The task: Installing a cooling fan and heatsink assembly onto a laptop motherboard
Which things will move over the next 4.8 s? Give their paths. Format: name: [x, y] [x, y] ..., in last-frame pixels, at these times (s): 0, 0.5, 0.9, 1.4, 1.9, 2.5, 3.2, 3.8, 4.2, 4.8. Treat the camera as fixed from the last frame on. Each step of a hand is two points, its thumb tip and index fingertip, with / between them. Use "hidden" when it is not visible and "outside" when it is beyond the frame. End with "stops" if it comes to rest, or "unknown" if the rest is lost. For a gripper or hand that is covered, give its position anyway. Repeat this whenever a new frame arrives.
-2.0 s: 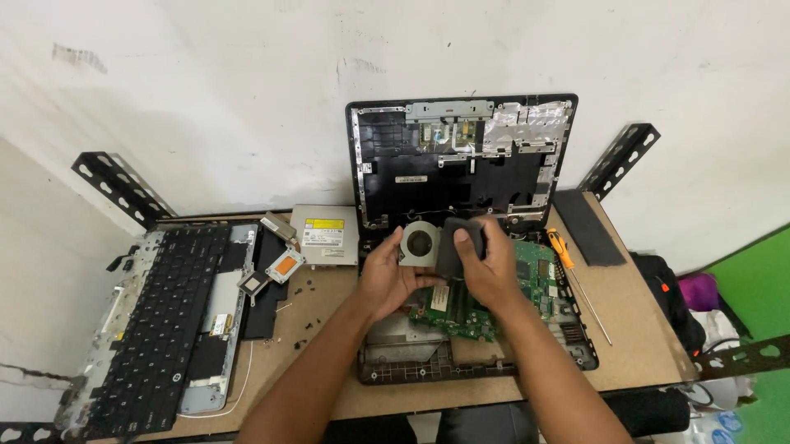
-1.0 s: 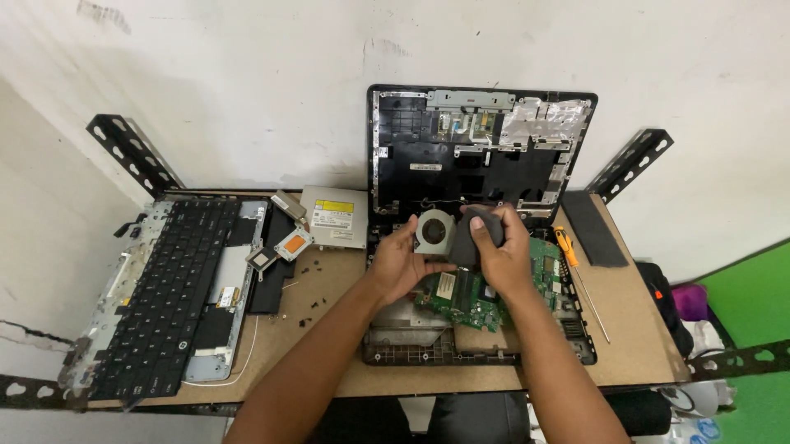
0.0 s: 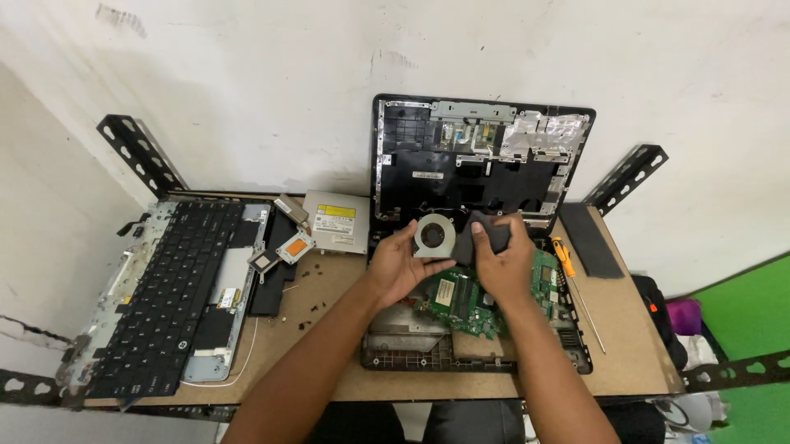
silver laptop cooling fan: [433, 236] [442, 236] [440, 238] [428, 236] [435, 247] [447, 240] [445, 235] [454, 252] [444, 251] [452, 251]
dark grey cleaning cloth: [480, 237] [462, 257] [469, 250] [492, 234] [469, 240] [476, 239] [494, 231] [482, 237] [469, 250] [491, 232]
left hand: [416, 220]/[437, 219] [435, 235]/[440, 216] [449, 252]/[441, 216] [444, 247]/[425, 202] [452, 265]/[445, 215] [451, 254]/[443, 213] [437, 244]/[434, 225] [449, 259]/[455, 240] [450, 259]/[453, 237] [443, 256]/[449, 235]
right hand: [478, 223]/[490, 230] [446, 251]/[450, 244] [456, 244]/[455, 234] [490, 226]/[495, 219] [458, 239]/[467, 221] [470, 234]/[479, 229] [495, 229]/[503, 225] [482, 238]/[485, 233] [462, 246]/[471, 242] [492, 224]/[496, 231]

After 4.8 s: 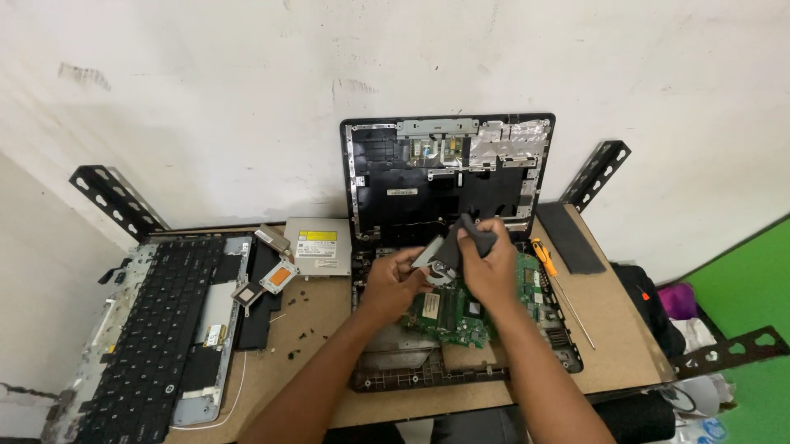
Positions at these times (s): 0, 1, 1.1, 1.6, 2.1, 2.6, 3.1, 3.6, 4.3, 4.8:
silver laptop cooling fan: [432, 263] [422, 244] [418, 251] [420, 257] [416, 244] [417, 245] [408, 242] [404, 241] [402, 243] [408, 247]
dark grey cleaning cloth: [467, 241] [463, 248] [452, 256] [450, 257] [458, 249] [457, 255] [459, 254] [449, 258] stops
left hand: [423, 268]/[427, 247] [417, 259]/[419, 239] [417, 258]/[421, 239] [416, 263]/[425, 245] [410, 249]/[410, 228] [396, 238]/[416, 232] [386, 235]/[400, 225] [389, 236]/[392, 228] [396, 237]/[389, 228] [405, 246]/[394, 232]
right hand: [467, 232]/[471, 239] [452, 237]/[462, 244] [439, 249]/[451, 250] [440, 250]/[450, 252] [450, 236]/[459, 246] [454, 245]/[463, 250] [442, 250]/[448, 233] [442, 255]/[438, 245] [434, 255]/[431, 243] [442, 258]/[434, 250]

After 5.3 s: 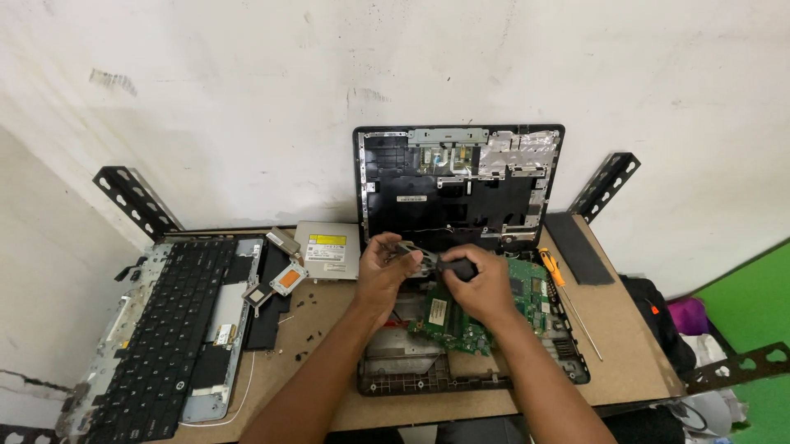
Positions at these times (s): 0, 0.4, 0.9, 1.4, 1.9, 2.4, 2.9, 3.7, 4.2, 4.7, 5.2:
left hand: [417, 254]/[401, 242] [412, 250]/[395, 241] [405, 245]/[392, 236] [413, 252]/[398, 239] [396, 238]/[393, 238] [393, 239]/[411, 237] [395, 238]/[416, 240] [411, 248]/[418, 253] [413, 245]/[416, 252] [406, 247]/[411, 254] [414, 248]/[411, 252]
right hand: [449, 267]/[441, 258] [442, 268]/[439, 258] [443, 264]/[436, 261] [447, 263]/[442, 260] [458, 250]/[461, 247] [454, 250]/[454, 244] [453, 252]/[453, 244] [457, 246]/[459, 237] [436, 258]/[445, 244] [444, 251]/[452, 250] [459, 247]/[465, 251]

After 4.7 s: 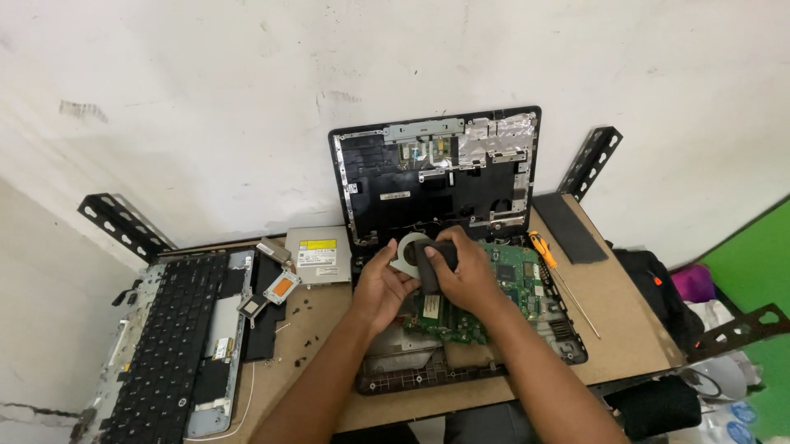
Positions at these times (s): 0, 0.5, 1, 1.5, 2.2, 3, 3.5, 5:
left hand: [393, 245]/[400, 252] [401, 245]/[399, 249] [402, 247]/[407, 239] [394, 242]/[410, 234] [397, 241]/[412, 231] [390, 241]/[402, 229] [388, 240]/[401, 228] [398, 245]/[398, 238]
right hand: [431, 246]/[439, 244] [446, 240]/[451, 243] [415, 266]/[428, 255] [424, 264]/[433, 261] [439, 248]/[449, 243] [424, 260]/[432, 242] [438, 247]/[448, 230] [435, 255]/[445, 232]

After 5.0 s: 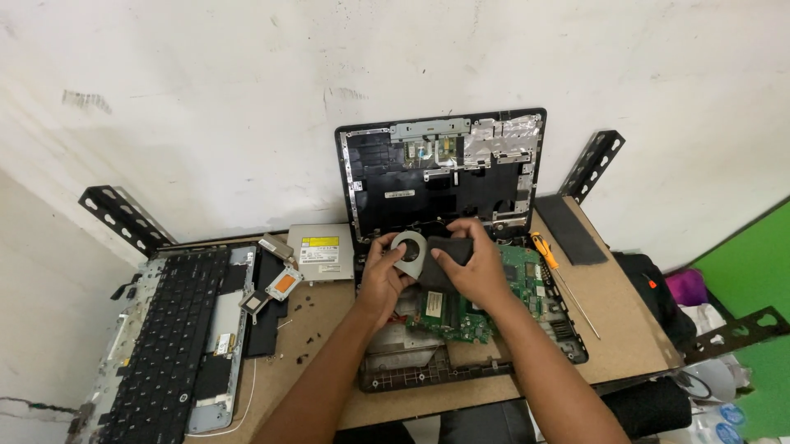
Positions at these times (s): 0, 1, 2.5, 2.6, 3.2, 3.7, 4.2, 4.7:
silver laptop cooling fan: [409, 252] [398, 252] [419, 242] [417, 241] [420, 244] [426, 244] stops
dark grey cleaning cloth: [444, 259] [423, 258] [418, 253] [417, 256] [410, 255] [408, 251] [389, 237] [404, 251]
left hand: [401, 242]/[400, 235] [414, 259]/[407, 235] [419, 259]/[416, 223] [413, 258]/[413, 222] [406, 255]/[404, 221] [404, 251]/[398, 228] [388, 242]/[368, 224] [413, 256]/[404, 224]
right hand: [438, 254]/[448, 230] [429, 254]/[441, 240] [424, 257]/[434, 252] [431, 250]/[429, 250] [426, 260]/[433, 254] [425, 264]/[438, 258] [443, 246]/[452, 250] [442, 241]/[450, 253]

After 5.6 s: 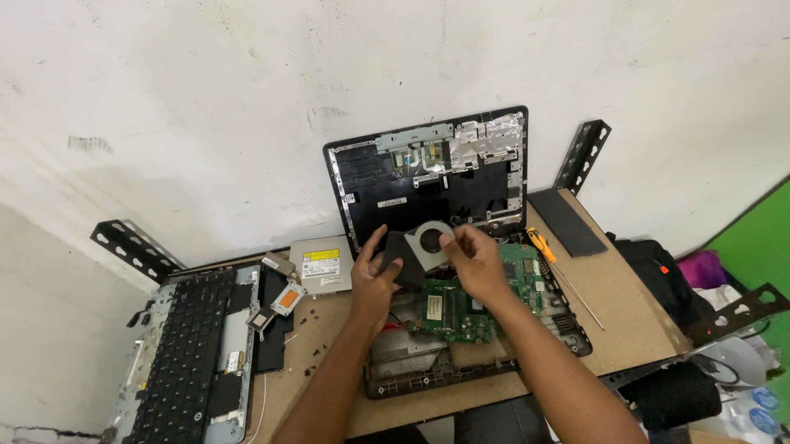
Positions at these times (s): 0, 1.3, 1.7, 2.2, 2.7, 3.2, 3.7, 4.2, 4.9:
silver laptop cooling fan: [431, 243] [420, 258] [419, 259] [411, 253] [418, 255] [400, 249] stops
dark grey cleaning cloth: [400, 259] [407, 277] [405, 279] [403, 273] [408, 273] [445, 243] [439, 239] [425, 258] [431, 261]
left hand: [404, 261]/[388, 224] [421, 265]/[410, 233] [439, 284]/[409, 238] [428, 270]/[399, 228] [435, 275]/[406, 230] [418, 264]/[386, 227] [408, 268]/[381, 231] [409, 269]/[384, 233] [411, 271]/[387, 232]
right hand: [443, 235]/[447, 249] [429, 248]/[438, 259] [432, 250]/[437, 255] [446, 237]/[439, 237] [447, 243]/[441, 237] [468, 227]/[463, 222] [474, 226]/[464, 217] [417, 261]/[411, 250] [423, 269]/[416, 257]

